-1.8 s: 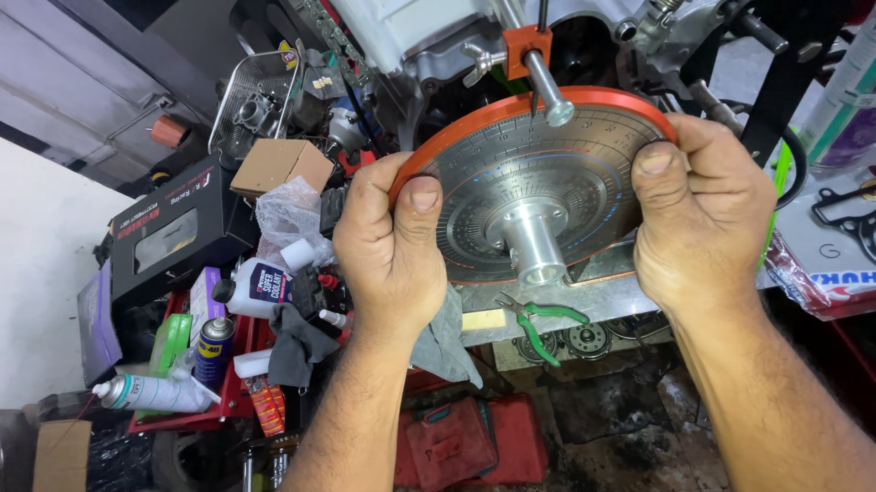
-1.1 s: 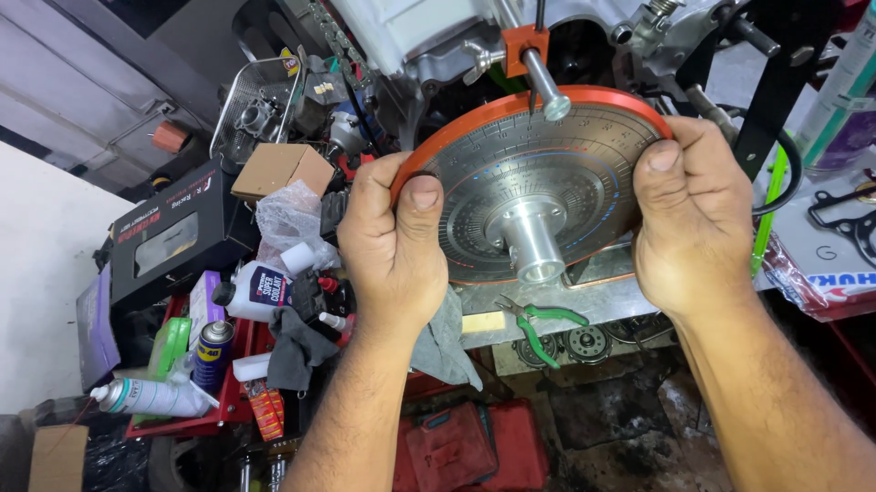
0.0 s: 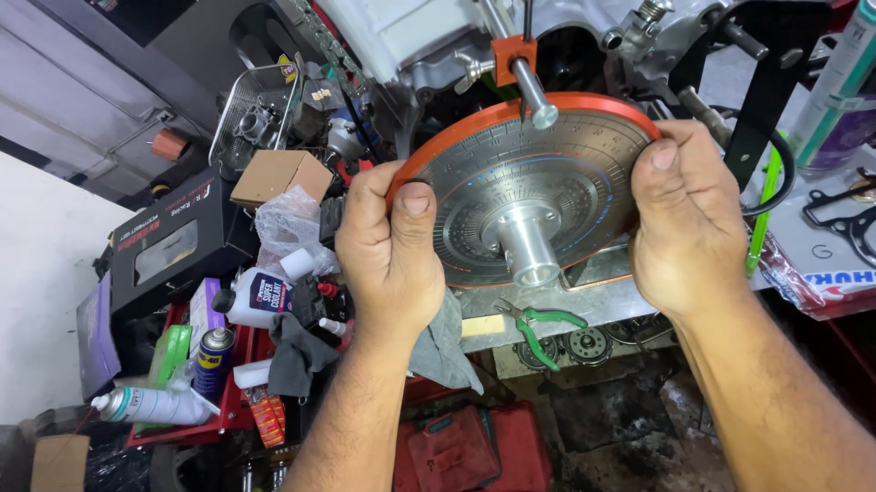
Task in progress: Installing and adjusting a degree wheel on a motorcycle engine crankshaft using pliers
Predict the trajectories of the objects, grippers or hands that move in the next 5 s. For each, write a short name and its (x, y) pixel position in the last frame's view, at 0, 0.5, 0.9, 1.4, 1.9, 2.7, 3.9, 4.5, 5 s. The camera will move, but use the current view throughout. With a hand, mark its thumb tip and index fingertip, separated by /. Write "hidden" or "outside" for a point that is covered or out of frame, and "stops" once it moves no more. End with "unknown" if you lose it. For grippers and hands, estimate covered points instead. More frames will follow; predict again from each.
orange-rimmed metal degree wheel: (523, 191) (525, 190) (521, 189) (427, 124) (454, 115) (510, 35) hidden hidden hidden
green-handled pliers: (534, 325) (534, 325) (534, 325) (534, 325) hidden hidden outside outside outside
left hand: (415, 191)/(416, 172) (420, 191)/(419, 173) (415, 192)/(419, 181) (433, 177)/(434, 154) (416, 153)/(444, 150) (410, 102)/(396, 66) (420, 13)/outside (475, 2)/outside outside
right hand: (662, 150)/(644, 140) (659, 147)/(640, 145) (660, 148)/(640, 144) (681, 129)/(633, 125) (657, 220)/(668, 212) (727, 293)/(732, 275) unknown

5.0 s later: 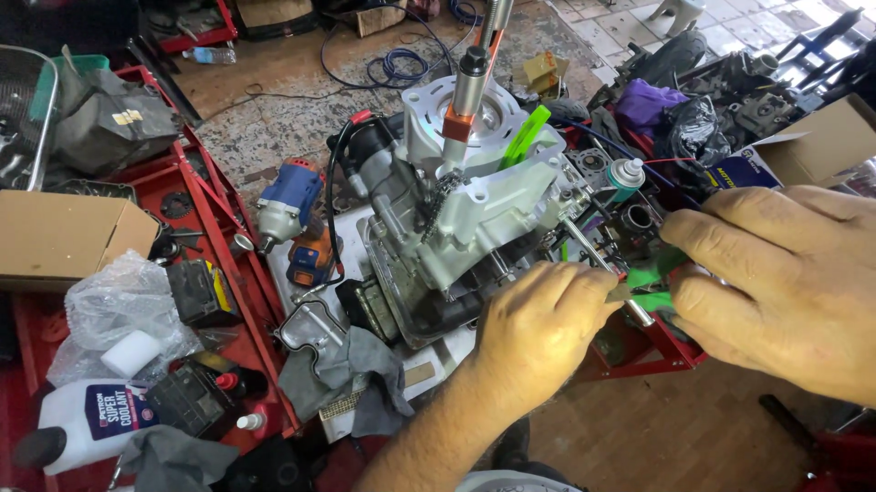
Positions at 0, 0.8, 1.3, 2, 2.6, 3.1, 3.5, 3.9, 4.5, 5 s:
orange-rimmed metal degree wheel: hidden hidden (571, 309) (551, 322) (536, 281) (531, 279) (543, 287) (537, 281) (540, 280) (530, 276)
green-handled pliers: (649, 284) (646, 294) (664, 422) (486, 367) stops
left hand: (627, 294)/(612, 279) (623, 309)/(609, 286) (578, 350)/(556, 305) (505, 345)/(498, 313) (485, 315)/(480, 285) (475, 290)/(475, 289) (489, 297)/(488, 296) (485, 290)/(480, 286) (497, 296)/(489, 287) (487, 303)/(479, 288)
right hand: (665, 281)/(703, 280) (665, 315)/(698, 303) (686, 440)/(676, 432) (526, 366)/(526, 351) (606, 258)/(589, 245) (602, 259)/(580, 250) (610, 268)/(586, 268) (608, 261)/(586, 260) (606, 258)/(586, 260) (598, 251)/(577, 244)

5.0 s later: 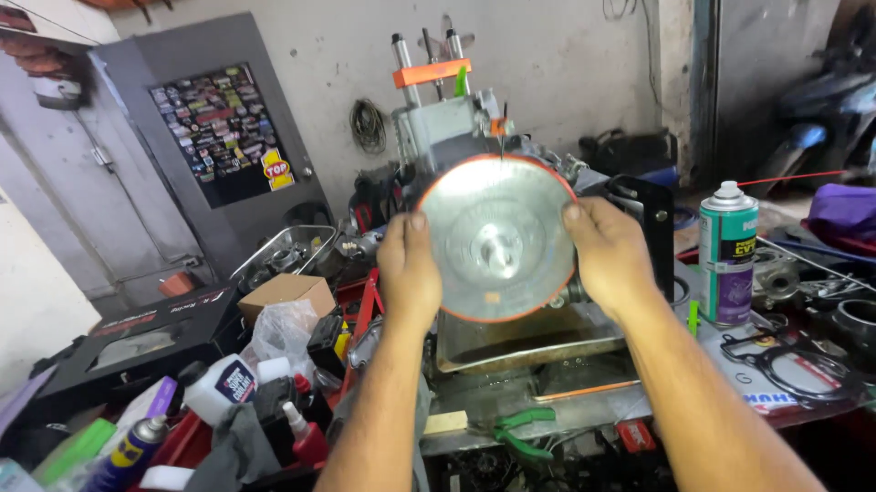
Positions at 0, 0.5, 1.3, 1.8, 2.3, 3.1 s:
orange-rimmed metal degree wheel: (495, 239) (522, 299) (515, 290) (516, 297) (524, 316) (519, 301)
left hand: (415, 222)/(428, 230) (400, 206)/(417, 213) (426, 2)/outside outside (434, 5)/outside (438, 15)/(436, 1)
right hand: (572, 210)/(562, 219) (607, 269)/(596, 272) (585, 259)/(581, 269) (586, 263)/(578, 264) (596, 296)/(581, 284) (588, 262)/(577, 279)

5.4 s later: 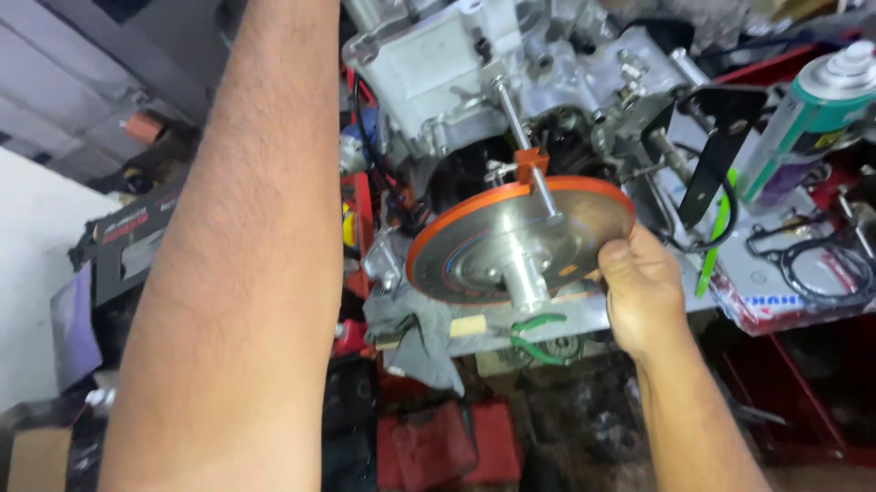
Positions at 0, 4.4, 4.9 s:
orange-rimmed metal degree wheel: (520, 242) (562, 232) (562, 232)
left hand: (105, 22)/(103, 29) (439, 161)/(433, 149) (453, 316)/(439, 299)

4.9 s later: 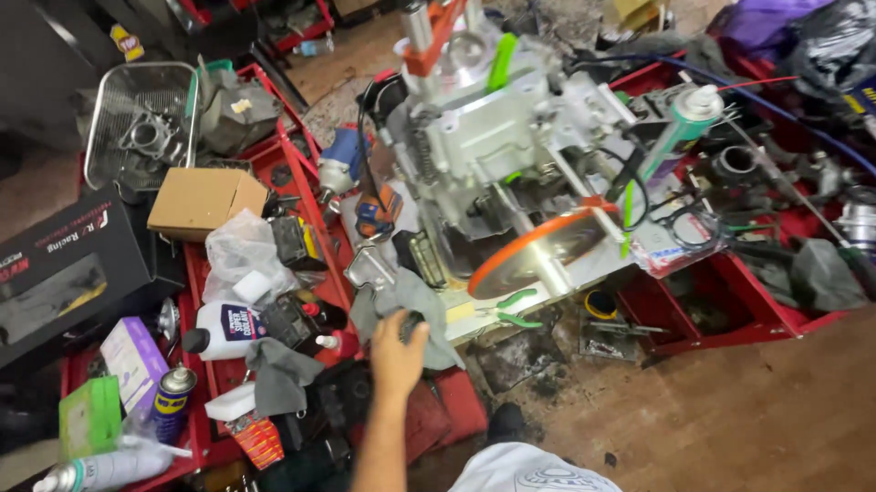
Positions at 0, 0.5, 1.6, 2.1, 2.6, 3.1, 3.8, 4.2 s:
orange-rimmed metal degree wheel: (541, 253) (541, 253) (541, 253) (541, 253) (563, 250) (559, 251) (558, 246) (567, 251)
light gray rag: (404, 312) (400, 317) (408, 291) (437, 315) stops
left hand: (425, 326)/(406, 312) (413, 324)/(419, 331) (425, 315)/(401, 316) (410, 278)/(402, 262) (504, 264)/(506, 242) (518, 259)/(507, 251) (540, 248)/(510, 266) (518, 267)/(512, 247)

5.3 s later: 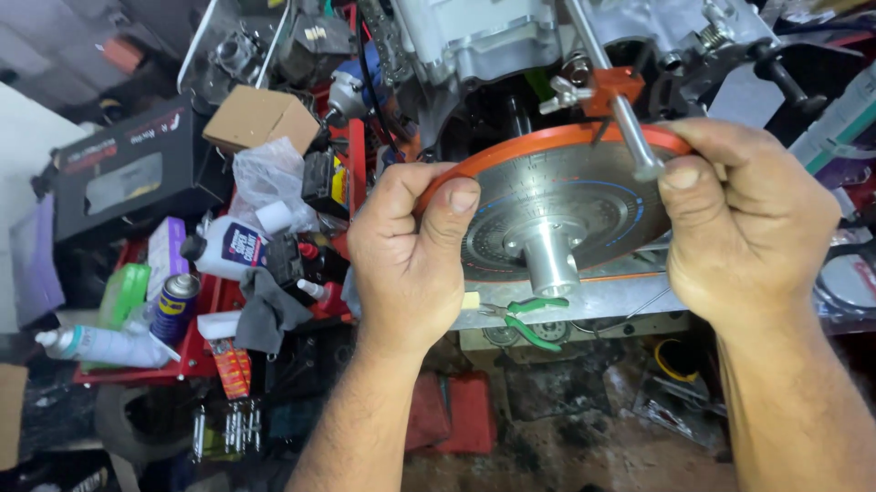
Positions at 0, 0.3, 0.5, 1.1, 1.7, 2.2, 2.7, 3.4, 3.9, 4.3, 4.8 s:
orange-rimmed metal degree wheel: (550, 201) (553, 198) (556, 196) (557, 194) (558, 196) (560, 199) (568, 206) (562, 204) (570, 203) (555, 222) (540, 230)
left hand: (463, 187)/(463, 182) (444, 198)/(464, 165) (452, 193)/(460, 166) (459, 189)/(461, 169) (456, 197)/(466, 176) (449, 196)/(465, 182) (454, 201)/(475, 200) (480, 203)/(482, 196) (467, 204)/(479, 199) (440, 221)/(457, 191) (359, 53)/(357, 33)
right hand: (675, 165)/(671, 133) (679, 154)/(666, 132) (680, 159)/(667, 133) (678, 156)/(670, 127) (690, 162)/(664, 132) (696, 182)/(667, 139) (732, 187)/(685, 156) (695, 184)/(678, 160) (721, 200)/(680, 160) (706, 197)/(670, 191) (585, 258)/(580, 245)

